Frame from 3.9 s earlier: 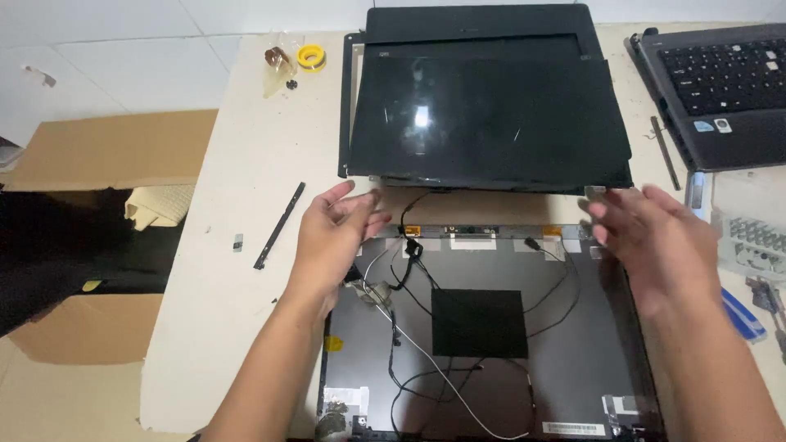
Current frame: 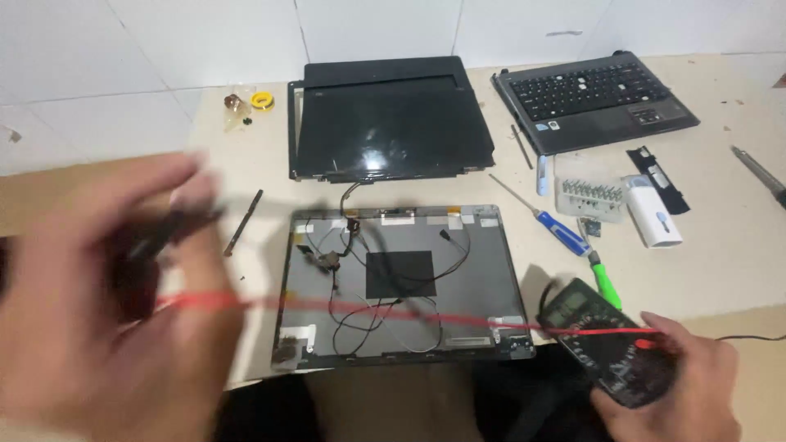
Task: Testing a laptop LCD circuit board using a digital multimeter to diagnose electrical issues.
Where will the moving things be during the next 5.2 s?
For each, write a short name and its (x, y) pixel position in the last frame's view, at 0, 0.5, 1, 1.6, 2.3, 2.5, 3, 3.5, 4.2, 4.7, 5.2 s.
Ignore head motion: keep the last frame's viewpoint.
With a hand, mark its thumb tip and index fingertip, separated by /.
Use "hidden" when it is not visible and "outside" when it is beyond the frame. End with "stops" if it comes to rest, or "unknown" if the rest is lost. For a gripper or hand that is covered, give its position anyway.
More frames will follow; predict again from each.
black digital multimeter: (607, 343) (613, 306) (555, 310) (555, 310) (537, 309) (539, 311) (534, 312) (486, 312) (469, 308) stops
red test probe: (196, 300) hidden hidden (563, 391) (547, 373) (551, 375) (532, 384) (495, 363) hidden hidden hidden
black test probe: (172, 231) hidden hidden (574, 375) (552, 350) (560, 349) (548, 370) (505, 338) hidden hidden hidden
left hand: (215, 189)/(212, 168) (112, 363)/(115, 339) (541, 349)/(535, 333) (567, 329)/(568, 320) (549, 307)/(530, 329) (552, 308)/(527, 337) (543, 320)/(539, 308) (489, 317)/(487, 326) (436, 368)/(446, 335) (486, 384)/(480, 381) (488, 384)/(501, 359)
right hand: (596, 388)/(657, 314) (579, 321)/(669, 319) (592, 336)/(608, 343) (571, 321)/(603, 348) (556, 312)/(571, 342) (564, 331)/(571, 333) (546, 333)/(579, 350) (510, 341)/(523, 314) (513, 338)/(512, 303) unknown

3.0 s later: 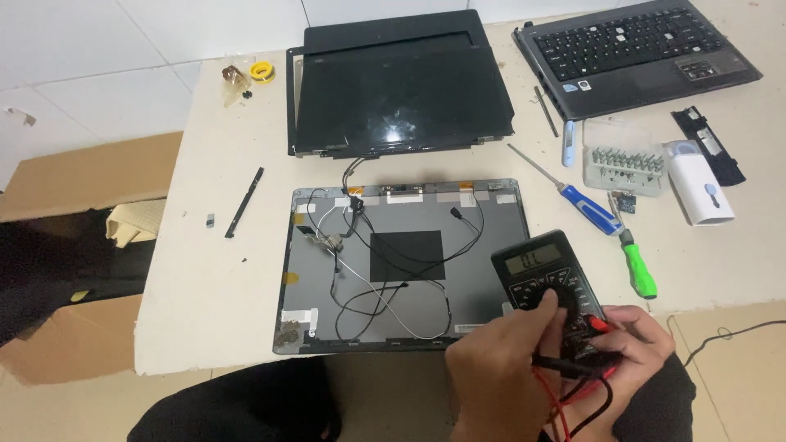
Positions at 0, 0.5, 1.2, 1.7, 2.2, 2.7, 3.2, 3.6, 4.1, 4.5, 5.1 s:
black digital multimeter: (550, 297) (497, 294) (479, 290) stops
red test probe: (543, 381) (505, 351) hidden hidden hidden (321, 285) (328, 183) (343, 177) (353, 184) stops
black test probe: (562, 366) (516, 324) hidden hidden hidden (634, 285) (501, 157) (448, 167) stops
left hand: (559, 310)/(554, 296) (499, 301)/(497, 311) (435, 360)/(446, 325) (493, 375)/(486, 372) (493, 379)/(508, 353) (226, 283)/(347, 270) (351, 182)/(348, 170) (357, 177)/(354, 170) (362, 183)/(357, 176) stops
right hand: (564, 319)/(601, 341) (524, 326)/(539, 297) (525, 326)/(524, 288) unknown

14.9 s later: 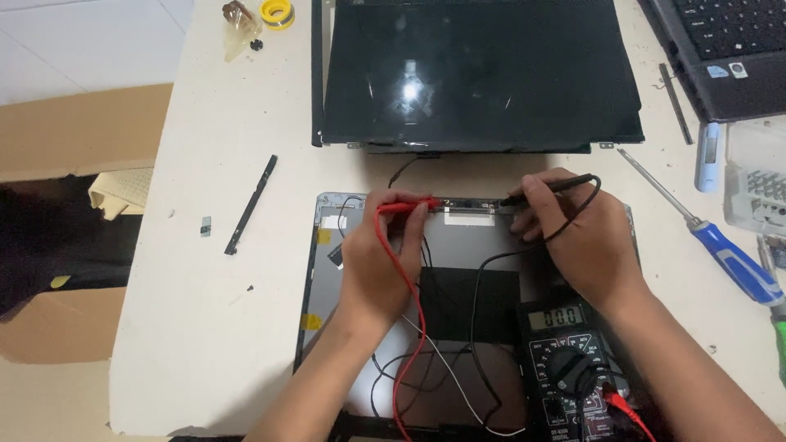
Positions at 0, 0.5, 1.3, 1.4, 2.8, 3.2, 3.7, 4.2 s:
right hand: (530, 181)/(515, 196) (531, 182)/(515, 195) (531, 181)/(514, 199) (526, 180)/(515, 199) (530, 177)/(514, 199) (529, 176)/(515, 203) (510, 196)/(516, 199) (511, 202)/(513, 201)

